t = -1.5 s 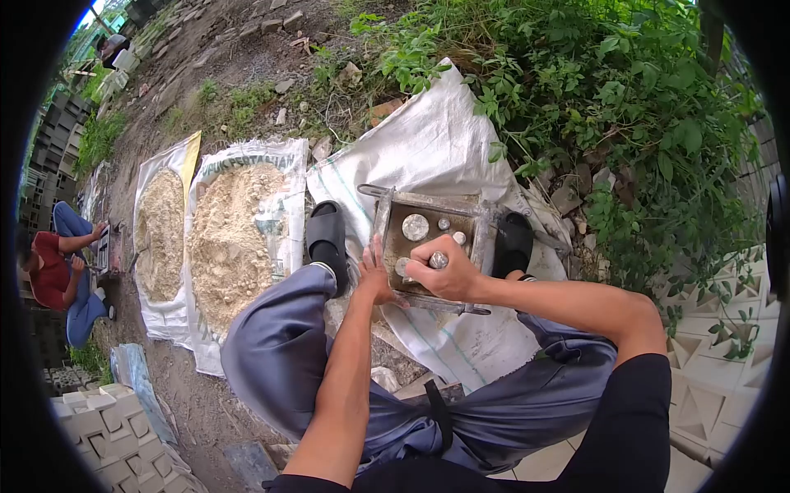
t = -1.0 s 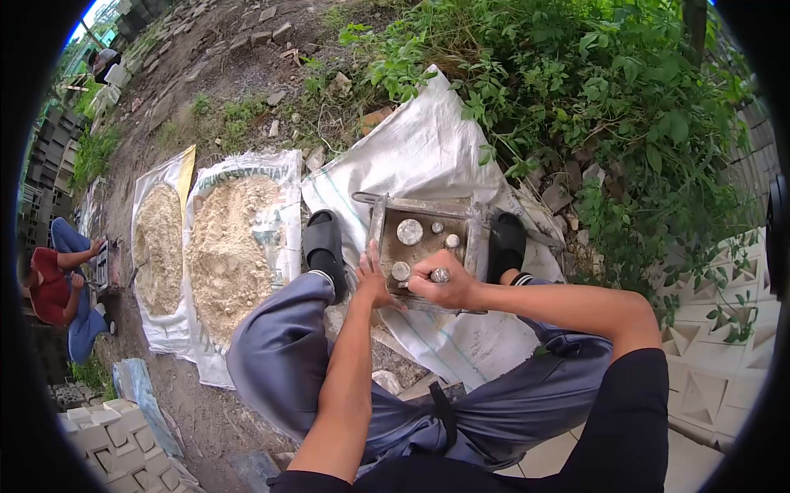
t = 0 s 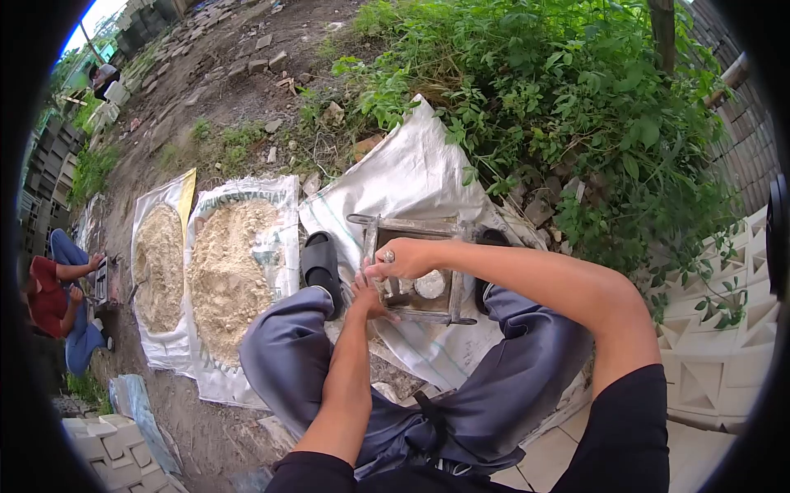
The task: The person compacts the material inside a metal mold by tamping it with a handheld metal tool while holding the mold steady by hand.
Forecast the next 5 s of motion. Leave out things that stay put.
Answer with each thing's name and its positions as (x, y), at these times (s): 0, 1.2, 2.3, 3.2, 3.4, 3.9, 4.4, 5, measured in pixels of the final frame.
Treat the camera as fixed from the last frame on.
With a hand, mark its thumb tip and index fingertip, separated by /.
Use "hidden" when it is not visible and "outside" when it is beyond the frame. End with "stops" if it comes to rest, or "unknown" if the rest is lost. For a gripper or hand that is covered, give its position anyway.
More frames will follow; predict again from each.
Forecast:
metal tamping tool: (389, 259) (436, 314) (465, 301) (429, 310) (426, 300) (413, 295) (397, 303) (473, 298)
left hand: (397, 322)/(364, 268) (396, 320)/(363, 259) (396, 320)/(363, 259) (393, 319)/(363, 258) (387, 318)/(361, 258) (387, 316)/(364, 255) (379, 305)/(363, 256) (391, 321)/(364, 256)
right hand: (365, 272)/(384, 277) (415, 295)/(420, 308) (448, 285)/(449, 301) (414, 293)/(415, 306) (406, 288)/(409, 302) (398, 286)/(401, 297) (380, 292)/(385, 302) (457, 284)/(453, 299)

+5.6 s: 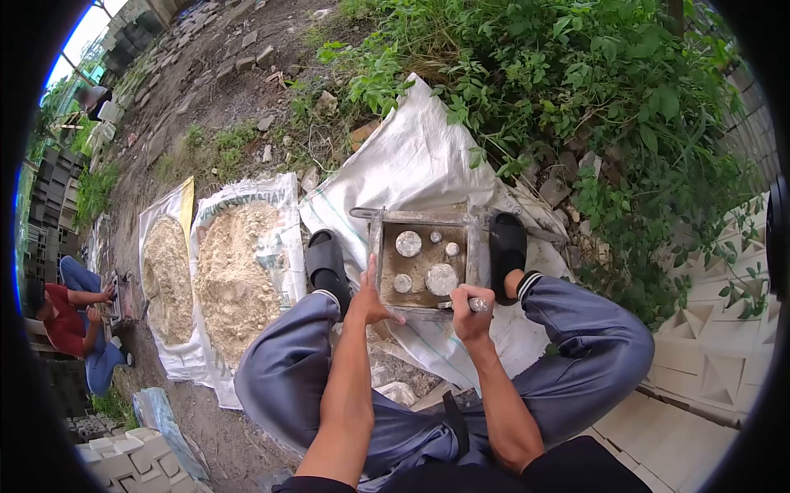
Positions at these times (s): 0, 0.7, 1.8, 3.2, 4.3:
metal tamping tool: (473, 304) (478, 301) (516, 307) (501, 298) (492, 293)
right hand: (459, 290)/(464, 306) (479, 274)/(469, 301) (502, 277)/(496, 304) (487, 282)/(484, 303) (476, 275)/(482, 290)

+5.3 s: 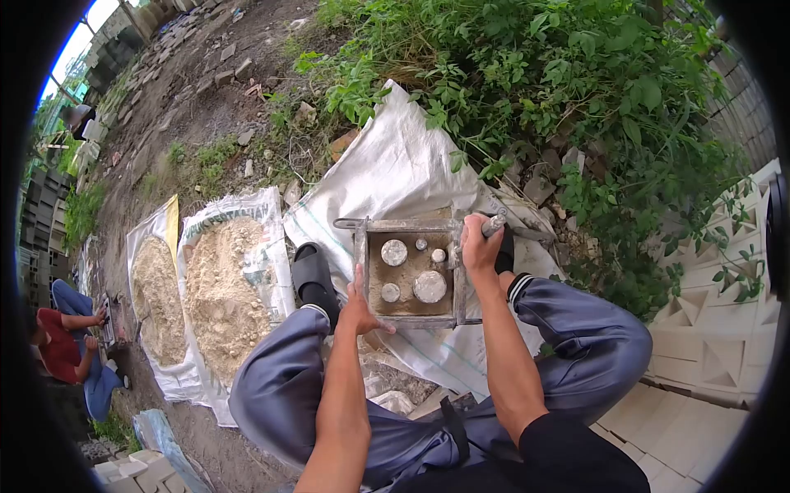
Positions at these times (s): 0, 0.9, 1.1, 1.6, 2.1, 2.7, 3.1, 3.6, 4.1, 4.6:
metal tamping tool: (488, 229) (481, 213) (478, 233) (488, 243) (480, 238) (489, 223) (494, 231) (480, 231) (479, 278) (490, 303)
right hand: (473, 217)/(470, 233) (460, 202)/(465, 220) (464, 216)/(469, 234) (470, 224)/(470, 246) (464, 232)/(469, 250) (462, 222)/(467, 237) (474, 218)/(472, 237) (463, 226)/(467, 246) (460, 260)/(465, 274) (469, 280)/(474, 297)

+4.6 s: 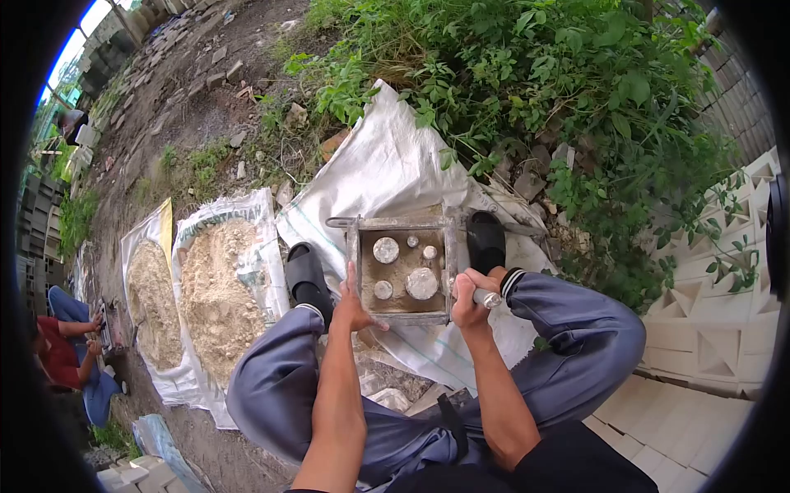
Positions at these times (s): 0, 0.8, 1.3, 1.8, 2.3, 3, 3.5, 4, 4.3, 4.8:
metal tamping tool: (481, 296) (468, 302) (478, 318) (487, 317) (479, 298) (487, 311) (482, 302) (488, 313) (491, 282) (484, 225)
right hand: (460, 274)/(466, 290) (453, 290)/(459, 309) (457, 296)/(460, 311) (464, 294)/(465, 312) (458, 284)/(462, 301) (463, 288)/(463, 305) (462, 290)/(461, 302) (458, 290)/(461, 302) (466, 267)/(468, 282) (462, 215)/(462, 234)

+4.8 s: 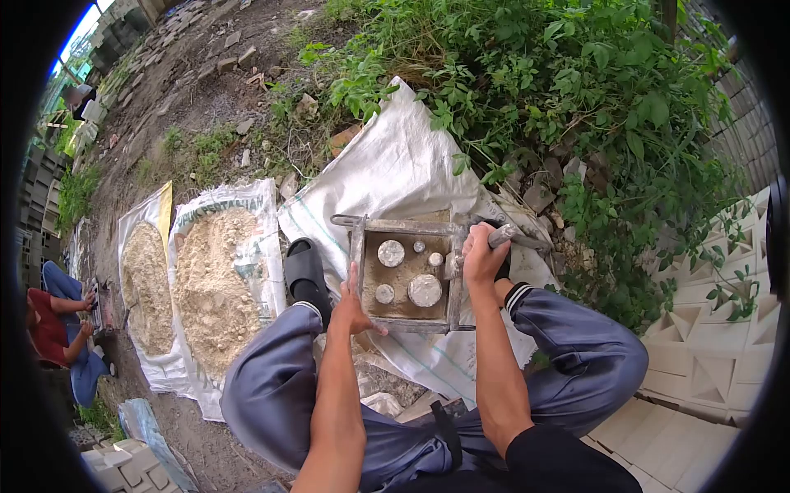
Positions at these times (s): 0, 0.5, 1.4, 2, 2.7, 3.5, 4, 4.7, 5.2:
metal tamping tool: (496, 238) (484, 230) (467, 241) (467, 257) (473, 245) (485, 238) (483, 229) (444, 221) (480, 229)
left hand: (384, 334)/(348, 263) (383, 332)/(347, 262) (385, 334)/(348, 263) (383, 333)/(349, 264) (385, 334)/(348, 263) (406, 302)/(396, 263) (401, 297)/(396, 261) (398, 295)/(387, 258) (397, 293)/(388, 257)
right hand: (475, 226)/(473, 245) (466, 218)/(464, 232) (449, 230)/(454, 247) (449, 240)/(454, 255) (458, 238)/(463, 253) (472, 214)/(468, 242) (450, 214)/(459, 235) (425, 204)/(434, 224) (453, 206)/(458, 232)

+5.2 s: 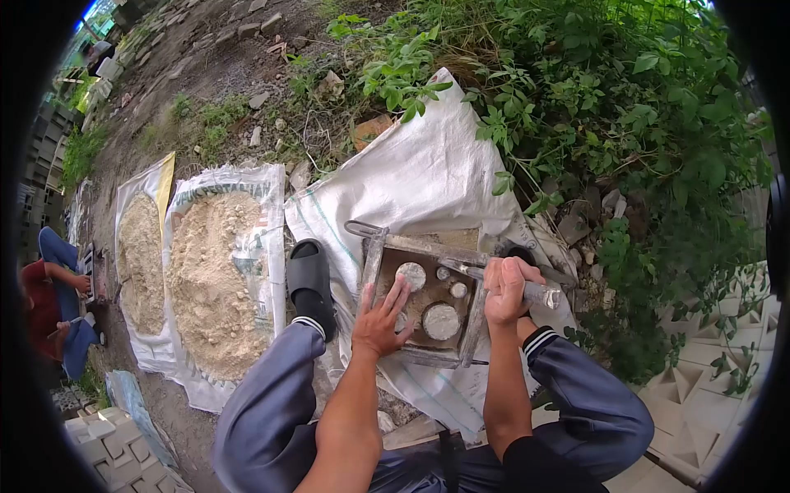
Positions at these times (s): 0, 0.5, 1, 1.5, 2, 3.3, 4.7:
metal tamping tool: (528, 291) (510, 279) (500, 283) (529, 288) (473, 265) (432, 226) (480, 318)
right hand: (502, 257)/(501, 287) (480, 251)/(480, 268) (473, 271)/(471, 278) (492, 262)/(488, 279) (450, 256)/(458, 270) (391, 221)/(406, 240) (459, 297)/(470, 307)

